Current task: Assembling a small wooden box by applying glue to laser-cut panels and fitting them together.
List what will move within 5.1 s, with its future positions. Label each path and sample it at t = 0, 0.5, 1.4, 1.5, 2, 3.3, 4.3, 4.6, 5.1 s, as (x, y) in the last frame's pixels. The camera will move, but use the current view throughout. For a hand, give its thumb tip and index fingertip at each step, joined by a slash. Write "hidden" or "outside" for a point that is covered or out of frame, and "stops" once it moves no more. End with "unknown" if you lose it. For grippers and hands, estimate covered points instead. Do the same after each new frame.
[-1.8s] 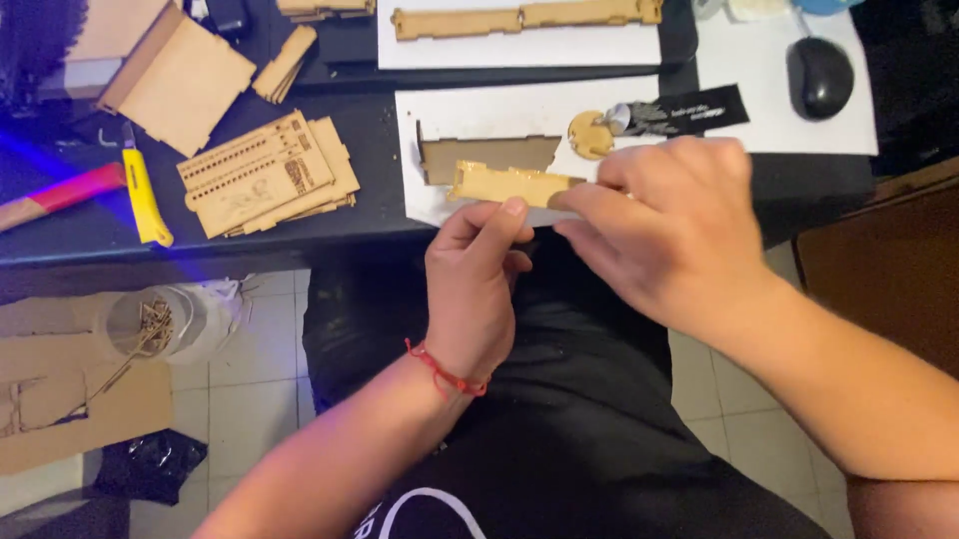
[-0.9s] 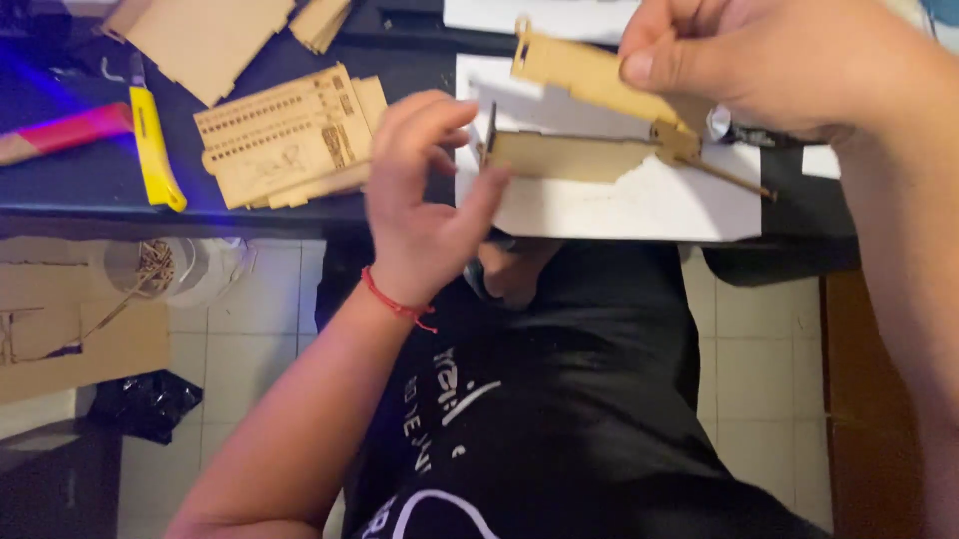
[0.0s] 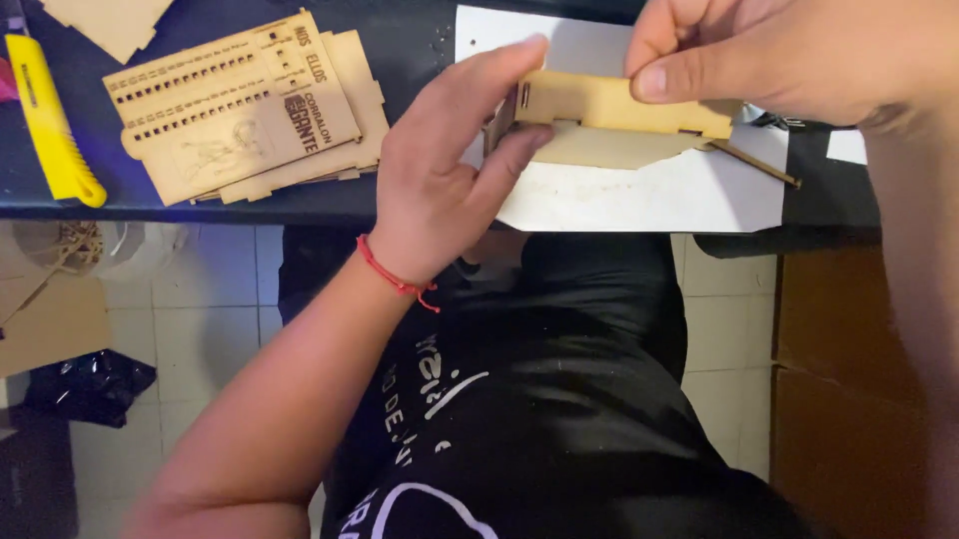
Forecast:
long wooden side panel with slots: (622, 105) (637, 92) (718, 294) (694, 351) (616, 394) (783, 328) (612, 116) (610, 117) (602, 107)
left hand: (542, 124)/(532, 52) (553, 125)/(541, 38) (736, 361)/(728, 255) (719, 374)/(665, 378) (556, 405)/(548, 401) (310, 286)/(315, 261) (564, 142)/(542, 8) (562, 137)/(557, 30) (553, 127)/(537, 99)
right hand: (632, 89)/(629, 99) (650, 73)/(652, 84) (746, 257)/(751, 261) (734, 334)/(733, 331) (603, 361)/(625, 371) (821, 316)/(794, 320) (640, 81)/(651, 103) (644, 81)/(649, 101) (632, 98)/(648, 105)

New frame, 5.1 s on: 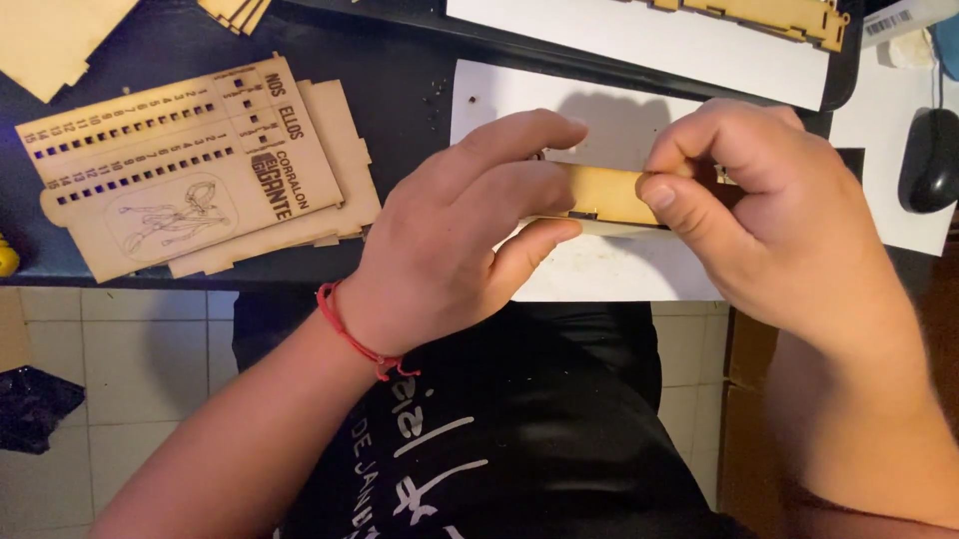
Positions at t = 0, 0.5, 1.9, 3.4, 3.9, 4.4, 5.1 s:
long wooden side panel with slots: (622, 195) (615, 195) (611, 198) (720, 220) (693, 218) (634, 192) (560, 174)
partly assembled wooden box: (617, 228) (615, 232) (605, 229) (676, 243) (663, 241) (614, 226) (574, 229)
left hand: (575, 217)/(563, 193) (583, 221)/(545, 207) (574, 237)/(563, 162) (669, 199)/(692, 190) (681, 229)/(695, 158) (532, 162)/(573, 115) (526, 161)/(554, 139)
right hand: (648, 182)/(662, 188) (647, 180)/(664, 183) (639, 184)/(661, 199) (694, 240)/(716, 220) (701, 242)/(721, 220) (701, 231)/(731, 207) (576, 26)/(599, 74)

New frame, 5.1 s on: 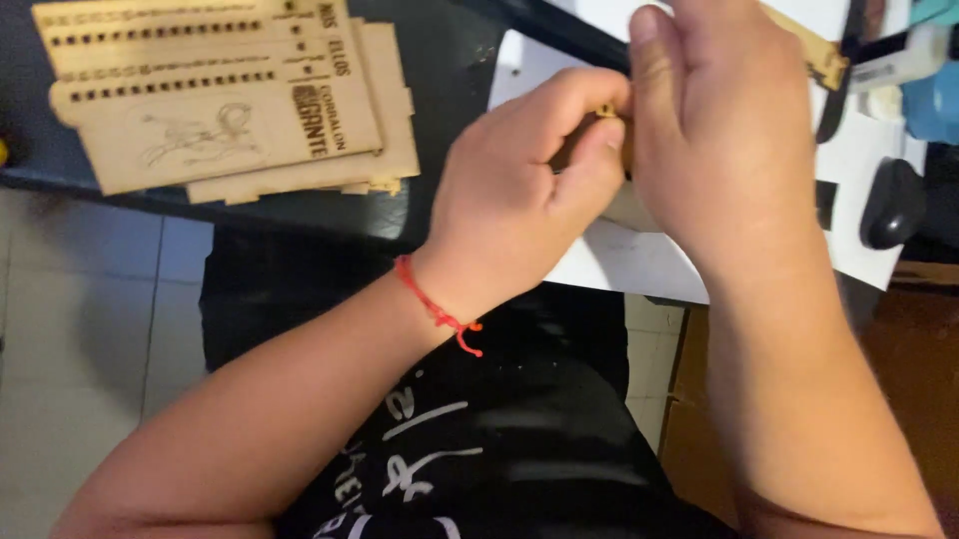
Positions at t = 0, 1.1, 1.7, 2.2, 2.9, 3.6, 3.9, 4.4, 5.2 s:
long wooden side panel with slots: (628, 150) (615, 148) (774, 210) (764, 226) (705, 197) (709, 197) (669, 131) (675, 117) (664, 141)
partly assembled wooden box: (626, 207) (613, 192) (592, 216) (627, 225) (671, 237) (688, 245) (653, 188) (652, 185) (639, 198)
left hand: (601, 132)/(628, 116) (612, 117)/(623, 130) (599, 128)/(633, 116) (595, 211)/(571, 103) (569, 259)/(567, 104) (623, 252)/(615, 105) (570, 159)/(605, 75) (553, 214)/(588, 226) (545, 257)/(623, 102)
right hand: (658, 14)/(671, 64) (640, 42)/outside (582, 260)/(613, 142) (614, 244)/(614, 146) (668, 304)/(765, 224) (654, 318)/(717, 252) (668, 296)/(739, 218) (713, 265)/(724, 199) (689, 278)/(687, 213)

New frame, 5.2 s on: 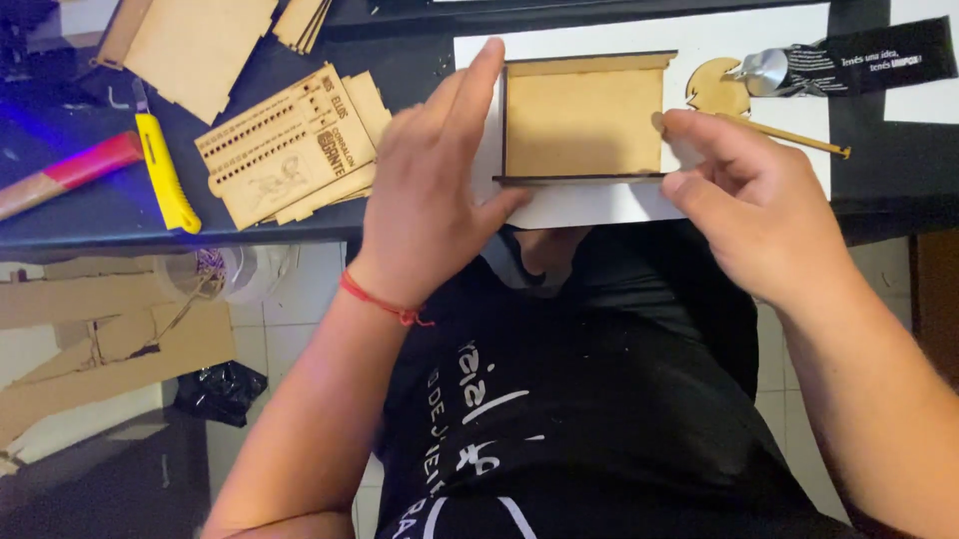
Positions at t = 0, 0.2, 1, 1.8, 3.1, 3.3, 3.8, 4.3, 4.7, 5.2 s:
partly assembled wooden box: (584, 123) (580, 121) (562, 131) stops
short wooden end panel: (300, 18) (300, 18) (300, 18) (300, 18) hidden hidden outside outside (552, 51) (660, 148)
thin wooden glue stick: (791, 138) (791, 138) (791, 138) (791, 138) (791, 138) (791, 138) (755, 136) (735, 145) (738, 139) (767, 177)
left hand: (527, 203)/(495, 49) (519, 213)/(536, 22) (545, 186)/(557, 116) outside/(389, 370) outside outside outside (456, 57)/(441, 16) (513, 99)/(529, 68) (626, 180)/(559, 205)
right hand: (672, 182)/(663, 122) (657, 176)/(646, 119) (673, 186)/(647, 148) (331, 409)/(261, 357) (695, 338)/(666, 303) (726, 351)/(705, 323) (791, 178)/(797, 136) (766, 156)/(761, 143) (773, 153)/(766, 143) (791, 193)/(757, 163)

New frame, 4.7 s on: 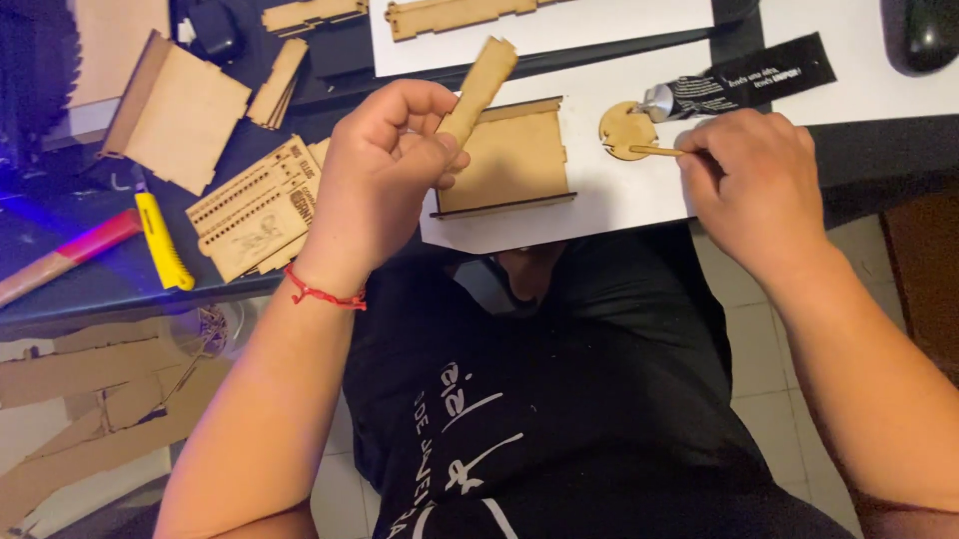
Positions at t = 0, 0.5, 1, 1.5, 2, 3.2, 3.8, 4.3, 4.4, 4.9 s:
short wooden end panel: (474, 99) (556, 168) (509, 147) (584, 130) (602, 121) (587, 103) (519, 114) (447, 181) (435, 201) (433, 255)
thin wooden glue stick: (662, 151) (686, 181) (680, 161) (739, 117) (730, 124) (732, 130) (672, 148) (658, 141) (652, 137) (667, 107)
left hand: (446, 141)/(455, 115) (525, 195)/(473, 221) (491, 148)/(472, 95) (593, 142)/(578, 125) (602, 149)/(575, 131) (571, 128)/(612, 72) (520, 131)/(545, 99) (445, 193)/(463, 132) (430, 221)/(453, 151) (435, 283)/(448, 216)
right hand: (691, 160)/(684, 152) (705, 192)/(672, 170) (698, 175)/(672, 134) (763, 137)/(728, 79) (760, 144)/(730, 81) (773, 145)/(734, 70) (708, 173)/(678, 161) (685, 164)/(664, 157) (679, 162)/(660, 151) (715, 137)/(677, 120)

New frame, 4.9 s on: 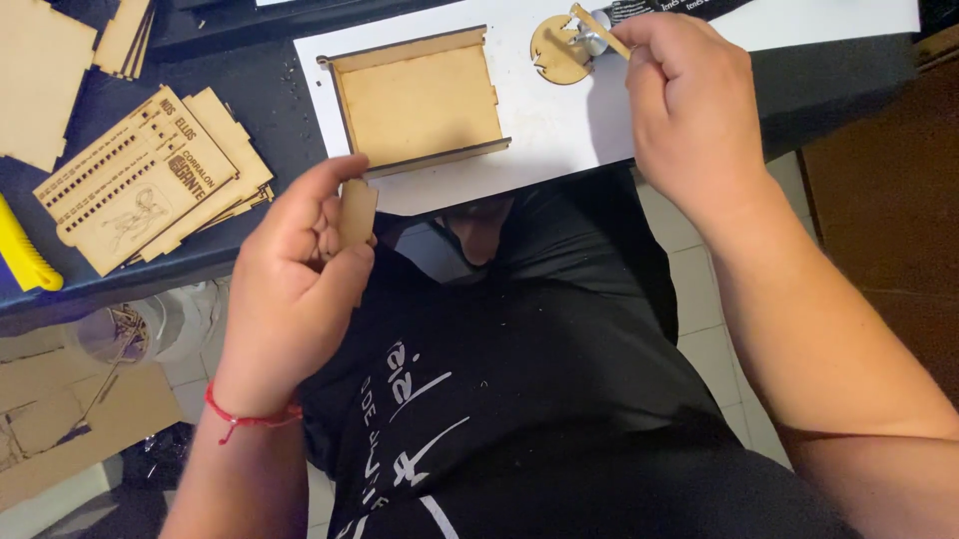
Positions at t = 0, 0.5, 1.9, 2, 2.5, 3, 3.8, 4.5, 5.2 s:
short wooden end panel: (355, 219) (405, 246) (437, 279) (440, 263) (458, 258) (496, 154) (530, 142) (541, 156) (538, 163)
thin wooden glue stick: (602, 31) outside outside outside outside (635, 30) (593, 113) (609, 90) (604, 94)
left hand: (360, 250)/(366, 171) (413, 266)/(410, 233) (421, 303)/(429, 317) (425, 289)/(434, 310) (444, 269)/(451, 263) (498, 181)/(501, 216) (537, 177)/(542, 189) (541, 194)/(557, 189) (534, 202)/(541, 212)
right hand: (654, 63)/(614, 46) (665, 34)/(636, 1) (700, 6)/outside outside (680, 4)/outside (665, 51)/(648, 42) (620, 120)/(614, 114) (636, 101)/(634, 94) (647, 82)/(636, 80)

